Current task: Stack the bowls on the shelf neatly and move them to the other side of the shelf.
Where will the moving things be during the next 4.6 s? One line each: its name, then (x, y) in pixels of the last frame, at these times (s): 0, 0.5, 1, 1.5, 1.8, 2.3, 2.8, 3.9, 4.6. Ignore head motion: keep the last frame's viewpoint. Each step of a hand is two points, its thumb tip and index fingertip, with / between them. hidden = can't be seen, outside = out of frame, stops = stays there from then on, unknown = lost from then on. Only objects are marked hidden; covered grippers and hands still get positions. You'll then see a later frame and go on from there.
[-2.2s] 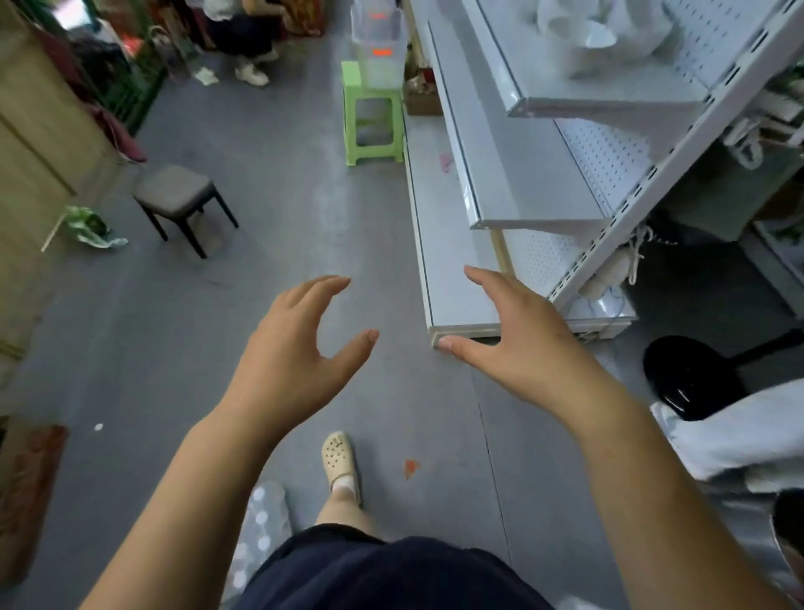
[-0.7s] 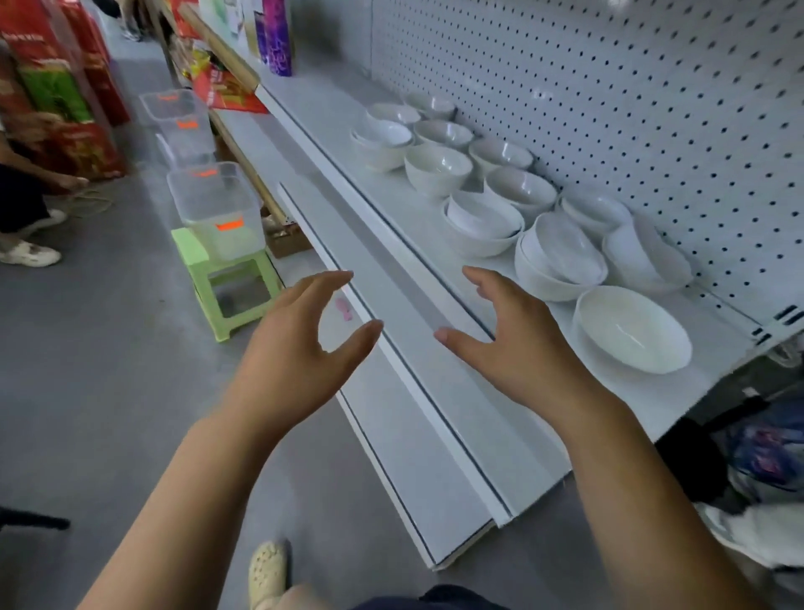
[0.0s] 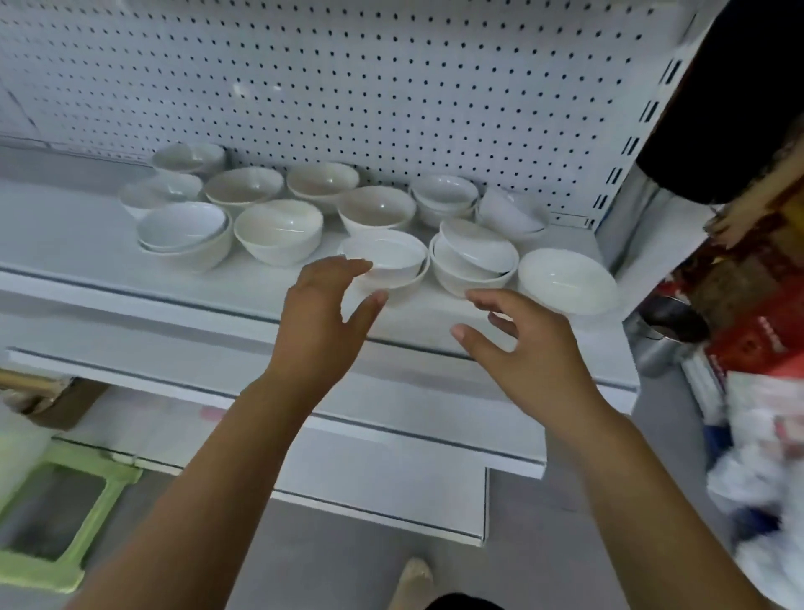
small white bowl: (383, 253) (390, 257) (393, 244) (347, 225) (295, 250) (281, 278) (294, 285) (290, 282) (288, 284)
small white bowl: (477, 249) (477, 249) (474, 243) (469, 249) (469, 249) (469, 249) (469, 249) (456, 241) (306, 230)
left hand: (381, 299)/(367, 268) (392, 269)/(386, 278) (371, 231)/(383, 234) (296, 195)/(308, 228) (245, 222)/(262, 243) (239, 282)/(237, 239) (263, 318)/(270, 247) (274, 321)/(268, 233) (257, 305)/(266, 227)
right hand: (454, 328)/(465, 292) (462, 268)/(473, 244) (446, 258)/(452, 262) (422, 217)/(435, 211) (278, 234)/(323, 213) (276, 305)/(303, 260) (293, 319)/(324, 274) (451, 236)/(456, 268) (294, 245)/(303, 258)

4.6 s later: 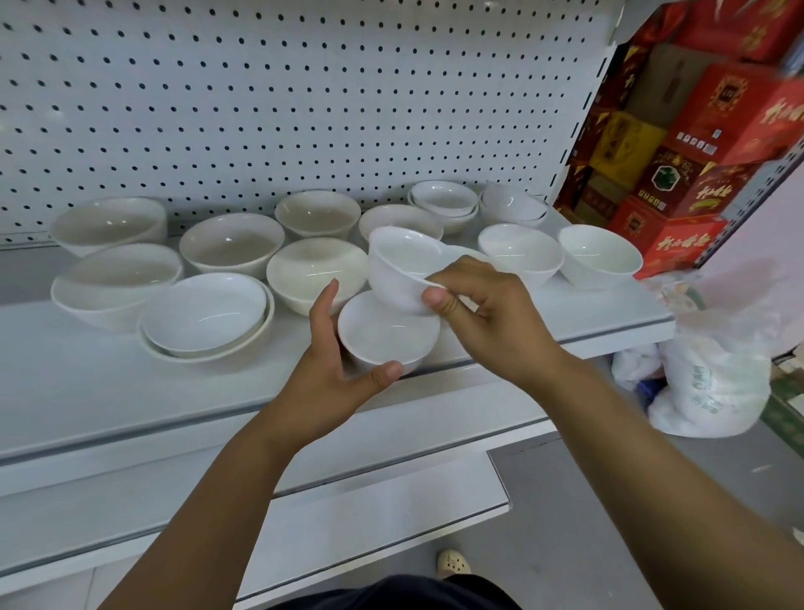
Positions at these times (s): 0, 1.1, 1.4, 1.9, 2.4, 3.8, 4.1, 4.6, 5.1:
small white bowl: (387, 335) (388, 361) (389, 363) (353, 396) (171, 488) outside outside stops
small white bowl: (410, 268) (390, 318) (391, 318) (350, 343) (154, 422) outside stops
left hand: (401, 369)/(337, 279) (381, 368)/(351, 288) (374, 361)/(354, 293) (315, 388)/(299, 332) (108, 502)/(68, 446) outside outside outside outside
right hand: (430, 286)/(423, 298) (410, 349)/(417, 302) (405, 374)/(440, 313) (368, 405)/(392, 337) (200, 496)/(217, 393) outside/(11, 346) (30, 367)/(66, 343) (142, 344)/(179, 365) (154, 309)/(176, 334)

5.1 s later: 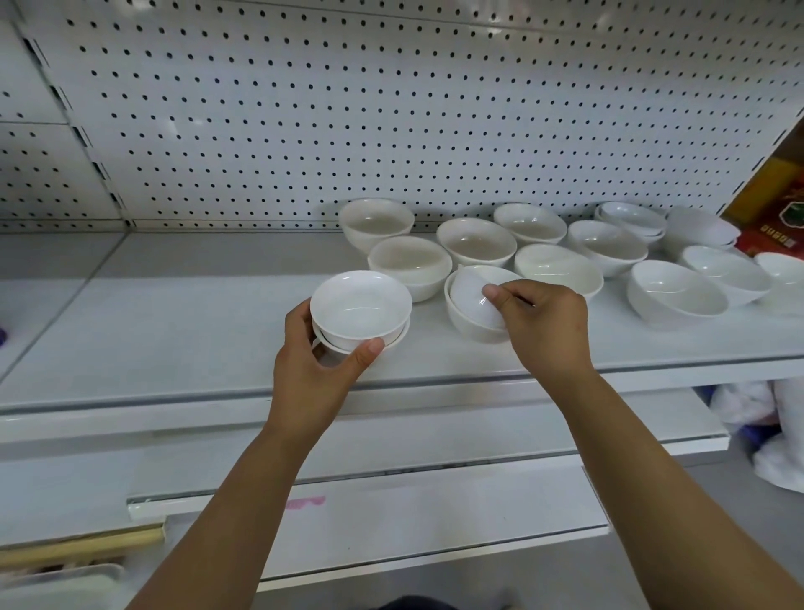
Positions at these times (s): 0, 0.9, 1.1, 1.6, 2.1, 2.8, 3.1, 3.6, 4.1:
small white bowl: (359, 346) (360, 356) (361, 357) (360, 358) (366, 359) (493, 403) (609, 384) (640, 352) (646, 346)
small white bowl: (361, 309) (357, 341) (358, 342) (360, 341) (367, 342) (497, 385) (613, 370) (641, 339) (644, 333)
small white bowl: (485, 297) (357, 297) (358, 298) (362, 297) (367, 297) (501, 335) (613, 325) (631, 303) (628, 297)
left hand: (378, 343)/(328, 296) (345, 335)/(329, 299) (343, 336)/(328, 300) (321, 313)/(319, 288) (331, 313)/(331, 286) (481, 363)/(455, 316) (620, 353)/(577, 307) (643, 332)/(608, 290) (666, 347)/(613, 288)
right hand: (489, 286)/(491, 308) (374, 308)/(373, 318) (378, 311)/(376, 322) (395, 331)/(414, 289) (365, 362)/(397, 304) (508, 413)/(534, 343) (624, 396)/(643, 336) (650, 358)/(663, 302) (668, 350)/(668, 324)

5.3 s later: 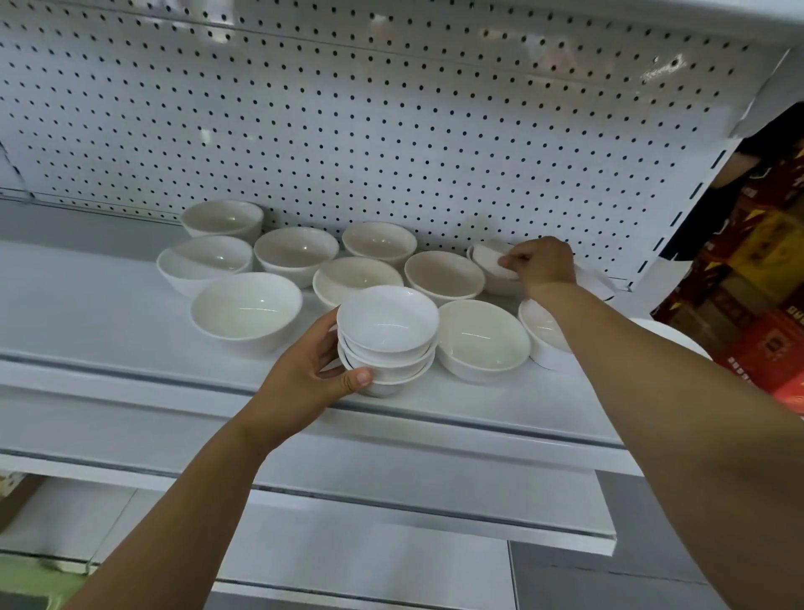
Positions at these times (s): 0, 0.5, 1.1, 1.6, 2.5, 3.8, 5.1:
small white bowl: (387, 326) (386, 325) (385, 350) stops
small white bowl: (498, 260) (483, 223) (388, 302) (388, 305) (391, 306) (388, 333) (388, 335)
small white bowl: (593, 283) (593, 283) (593, 283) (593, 283) (568, 277) (399, 283) (398, 289)
left hand: (371, 375)/(361, 310) (369, 377)/(360, 310) (379, 367)/(366, 309) (379, 358)/(365, 308) (379, 328)/(355, 296) (362, 326)/(360, 297) (355, 286)/(363, 271)
right hand: (503, 263)/(506, 266) (504, 221)/(511, 234) (426, 306)/(419, 314) (419, 328)/(410, 328) (578, 269)/(589, 294) (441, 284)/(424, 283) (384, 388)/(431, 345)

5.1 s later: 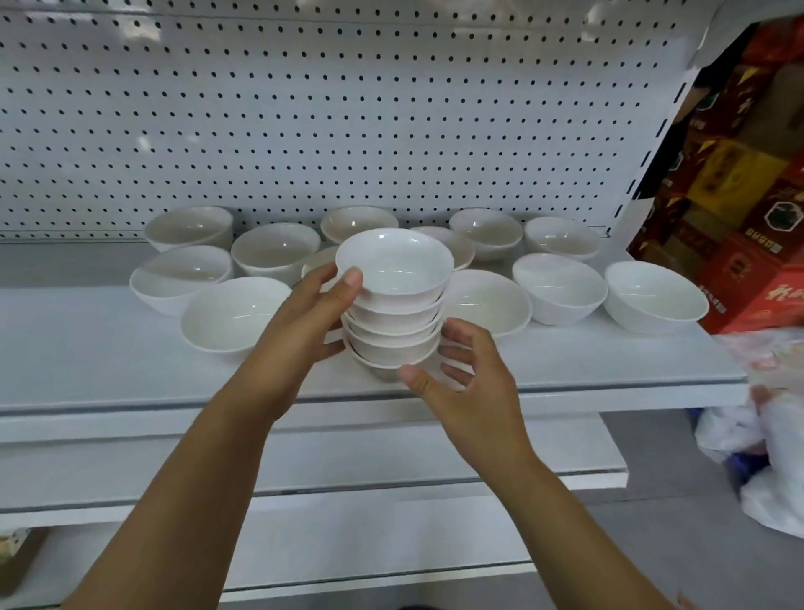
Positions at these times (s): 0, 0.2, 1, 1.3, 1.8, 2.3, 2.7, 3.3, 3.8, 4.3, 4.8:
small white bowl: (392, 367) (389, 366) (395, 392) (475, 462) outside outside outside outside outside outside outside
small white bowl: (392, 352) (391, 350) (409, 383) (492, 450) outside outside outside outside outside outside outside
small white bowl: (392, 337) (393, 336) (423, 372) (508, 436) outside outside outside outside outside outside outside
small white bowl: (393, 318) (396, 320) (439, 356) (526, 417) outside outside outside outside outside outside outside
small white bowl: (394, 270) (389, 266) (386, 284) (511, 352) outside outside outside outside outside outside outside
left hand: (356, 273)/(356, 257) (359, 260)/(365, 252) (350, 285)/(380, 259) (460, 346)/(497, 311) outside outside outside outside outside outside outside
right hand: (400, 371)/(438, 321) (385, 362)/(438, 311) (366, 398)/(449, 343) (444, 475)/(552, 428) outside outside outside outside outside outside outside

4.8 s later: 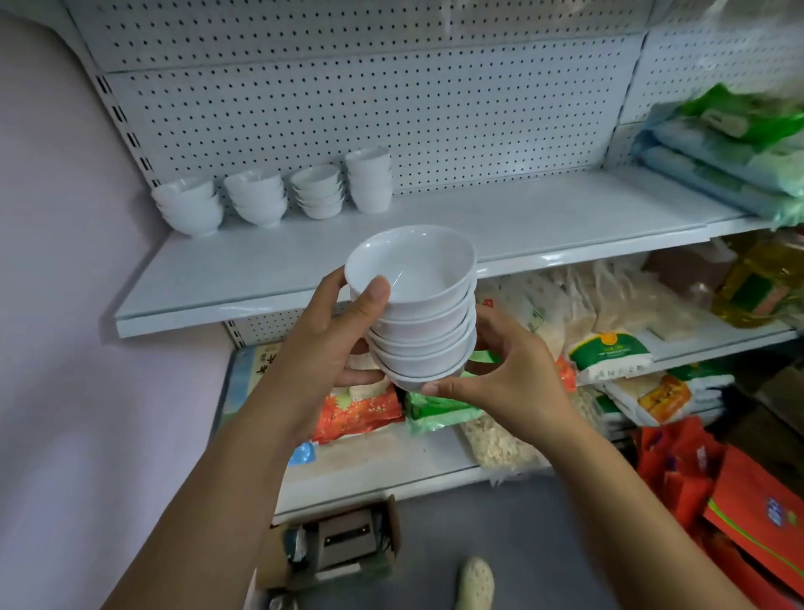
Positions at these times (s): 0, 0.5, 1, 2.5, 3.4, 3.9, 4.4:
small white bowl: (422, 379) (435, 249) (441, 243) (422, 203) (419, 200) (419, 200) hidden
small white bowl: (421, 362) (429, 247) (434, 243) (418, 198) (415, 193) (415, 193) hidden
small white bowl: (418, 346) (423, 241) (428, 240) (415, 193) (412, 188) (412, 188) hidden
small white bowl: (416, 326) (416, 234) (421, 238) (412, 187) (408, 181) (408, 181) hidden
small white bowl: (411, 272) (431, 165) (442, 170) (423, 146) (427, 139) hidden hidden
left hand: (383, 282)/(376, 262) (422, 159)/(407, 164) (436, 166)/(416, 172) (409, 229)/(383, 225) (401, 235)/(382, 219) (337, 347)/(295, 342) outside
right hand: (424, 388)/(450, 306) (440, 240)/(453, 201) (448, 237)/(454, 204) (419, 195)/(437, 173) (431, 228)/(437, 199) (356, 329)/(332, 289) (218, 605)/(149, 566)

